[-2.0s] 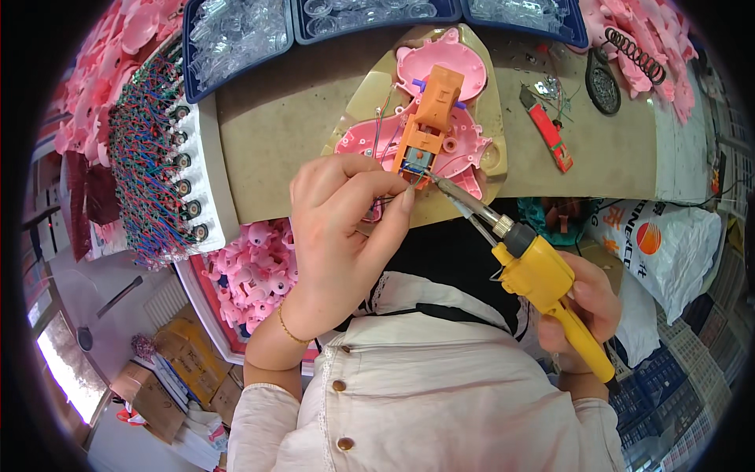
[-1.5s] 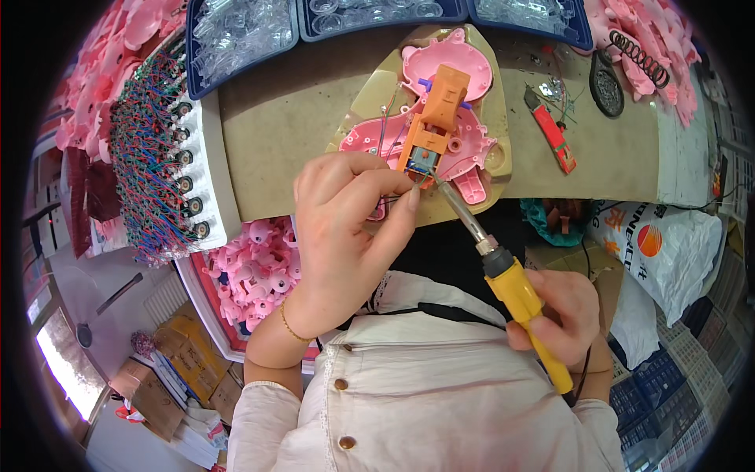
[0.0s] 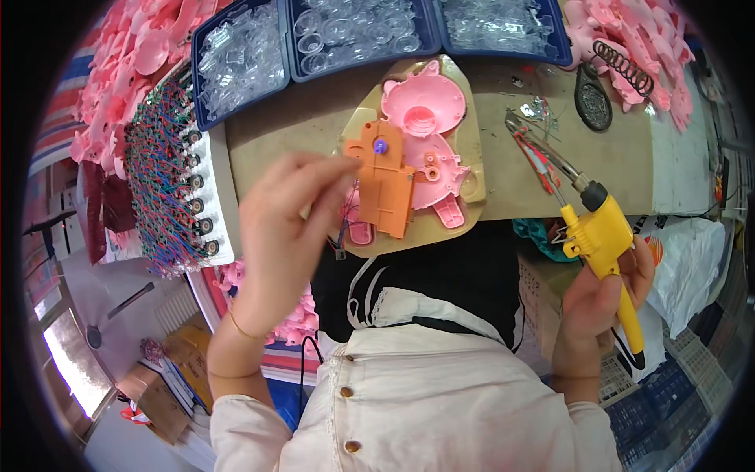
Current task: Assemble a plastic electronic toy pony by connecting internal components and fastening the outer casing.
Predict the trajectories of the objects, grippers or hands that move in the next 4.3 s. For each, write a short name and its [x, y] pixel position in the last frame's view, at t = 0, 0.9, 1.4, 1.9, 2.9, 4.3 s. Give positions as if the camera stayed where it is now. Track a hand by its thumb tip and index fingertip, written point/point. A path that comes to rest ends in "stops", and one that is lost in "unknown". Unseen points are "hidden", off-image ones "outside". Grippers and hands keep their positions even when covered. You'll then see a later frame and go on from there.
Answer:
yellow soldering gun: [599, 234] [511, 272] [530, 275] [710, 202] [658, 122] [658, 122]
orange plastic gearbox: [382, 179] [379, 168] [389, 158] [368, 177] [362, 82] [381, 226]
colored wire harness with circuit board and LEDs: [344, 230] hidden hidden hidden [274, 135] [340, 178]
left hand: [357, 185]/[355, 166] [394, 199]/[385, 204] [402, 194]/[393, 193] [366, 212]/[367, 197] [265, 157]/[263, 135] [336, 228]/[326, 204]
right hand: [611, 289]/[632, 236] [509, 341]/[540, 290] [512, 330]/[536, 289] [707, 223]/[719, 198] [408, 82]/[388, 59] [370, 205]/[368, 194]

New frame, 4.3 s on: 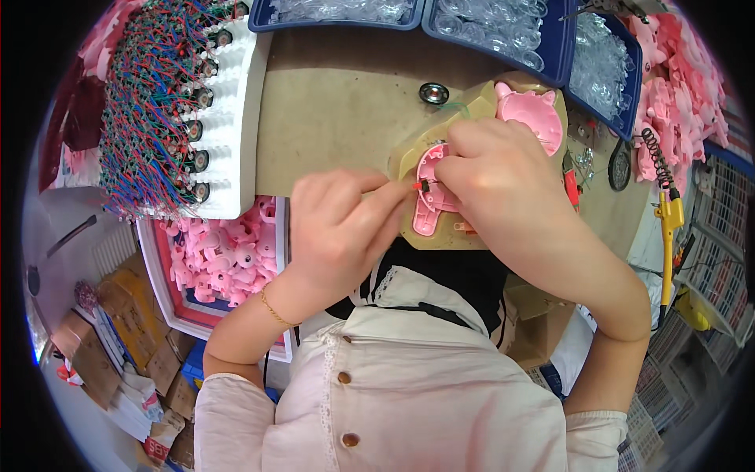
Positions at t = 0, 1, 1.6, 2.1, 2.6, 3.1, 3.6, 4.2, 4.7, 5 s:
orange plastic gearbox: [465, 225] [465, 225] [467, 246] [470, 239] [470, 239] [470, 239] [470, 239] [470, 239] [490, 228] [480, 195]
colored wire harness with circuit board and LEDs: [434, 159] [480, 150] [463, 153] [466, 159] [473, 165] [493, 135] [494, 137] [497, 132] [486, 110] [452, 122]
left hand: [394, 207]/[408, 182] [409, 213]/[439, 181] [466, 139]/[457, 137] [475, 134]/[474, 116] [464, 158]/[468, 142] [476, 144]/[477, 129] [475, 149]/[478, 132] [485, 140]/[484, 121] [474, 128]/[460, 120] [439, 140]/[441, 112]
right hand: [454, 198]/[462, 188] [546, 185]/[552, 153] [512, 233]/[512, 218] [524, 220]/[524, 202] [520, 201]/[520, 190] [484, 190]/[483, 173] [488, 177]/[487, 166] [487, 179]/[485, 168] [490, 258]/[514, 207] [489, 219]/[498, 172]

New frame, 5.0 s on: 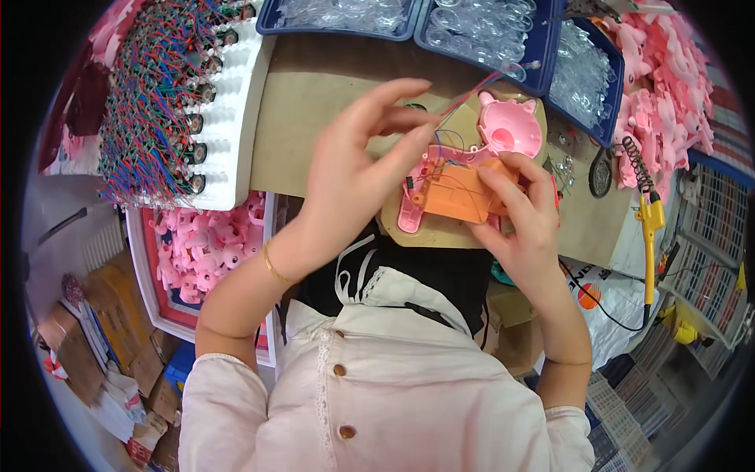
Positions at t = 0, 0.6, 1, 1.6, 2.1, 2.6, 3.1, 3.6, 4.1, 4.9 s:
orange plastic gearbox: [464, 194] [467, 189] [496, 185] stops
colored wire harness with circuit board and LEDs: [439, 123] [430, 127] [430, 127] [430, 127] [430, 127] [457, 146] [474, 172] [476, 160] [467, 141] [478, 180]
small round speaker: [414, 111] [414, 111] [414, 111] [414, 111] [414, 111] [414, 111] [450, 107] [501, 136] [496, 140] [505, 141]
left hand: [427, 140]/[429, 115] [388, 222]/[416, 198] [454, 213]/[487, 174] [456, 211]/[480, 171] [461, 210]/[481, 178] [459, 159]/[436, 139] [437, 185]/[469, 164] [456, 166]/[459, 154] [451, 148]/[446, 143] [441, 213]/[467, 188]
right hand: [473, 219]/[482, 172] [482, 222]/[487, 168] [494, 220]/[518, 176] [493, 198]/[508, 191] [506, 208]/[518, 170] [505, 145]/[501, 119] [459, 114]/[460, 94] [500, 144]/[506, 128] [507, 145]/[504, 129] [505, 248]/[523, 214]

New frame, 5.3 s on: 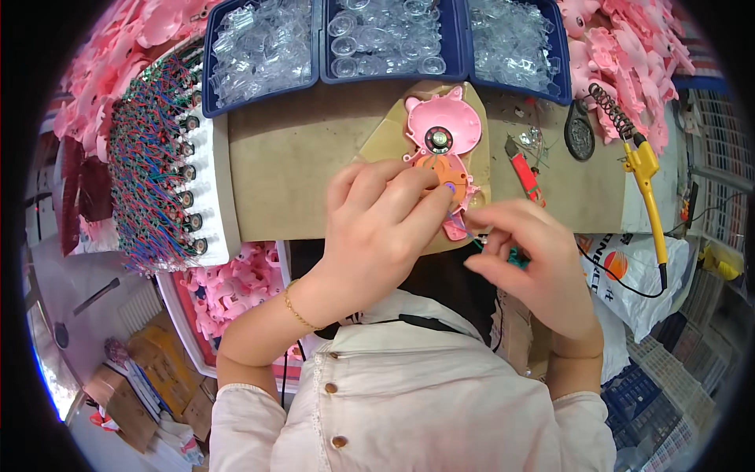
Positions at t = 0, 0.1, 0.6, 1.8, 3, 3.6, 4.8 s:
colored wire harness with circuit board and LEDs: [464, 227] [463, 226] [466, 232] [446, 215] [398, 192] [401, 191] hidden
left hand: [431, 217]/[441, 196] [432, 219]/[444, 201] [450, 243]/[453, 231] [408, 230]/[437, 205] [398, 247]/[430, 217] [403, 246]/[415, 225] [375, 207]/[400, 165]
right hand: [474, 266]/[471, 231] [486, 248]/[485, 227] [475, 241]/[469, 236] [492, 226]/[493, 219] [476, 196]/[471, 185] [478, 193]/[482, 184] [433, 28]/[432, 17]

